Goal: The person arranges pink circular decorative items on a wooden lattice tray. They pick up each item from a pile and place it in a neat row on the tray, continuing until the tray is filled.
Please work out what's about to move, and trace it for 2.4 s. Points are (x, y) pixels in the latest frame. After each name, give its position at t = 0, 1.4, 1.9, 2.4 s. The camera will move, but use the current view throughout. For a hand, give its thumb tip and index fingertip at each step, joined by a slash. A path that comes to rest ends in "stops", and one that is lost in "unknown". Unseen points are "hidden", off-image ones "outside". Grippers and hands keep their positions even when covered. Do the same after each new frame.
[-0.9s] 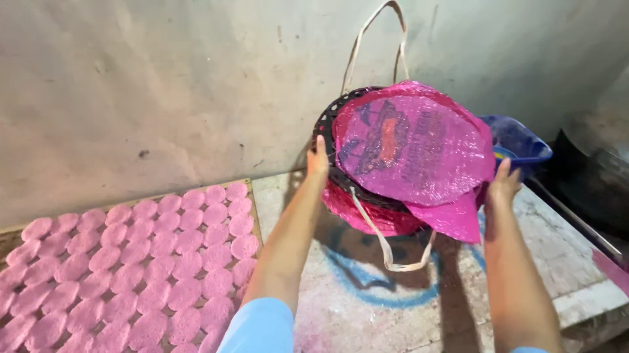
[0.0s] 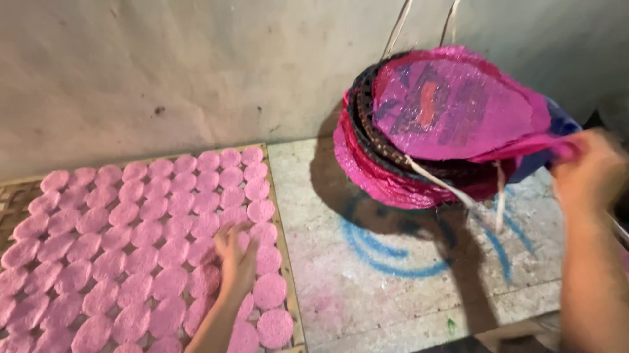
plain round magenta plastic sheet: (526, 147) (432, 92) (346, 123) hidden
left hand: (258, 239)/(249, 223) (381, 78)/(364, 51) (51, 329)/(26, 329) outside
right hand: (550, 151)/(562, 144) (483, 55)/(485, 53) (364, 174)/(366, 161) outside

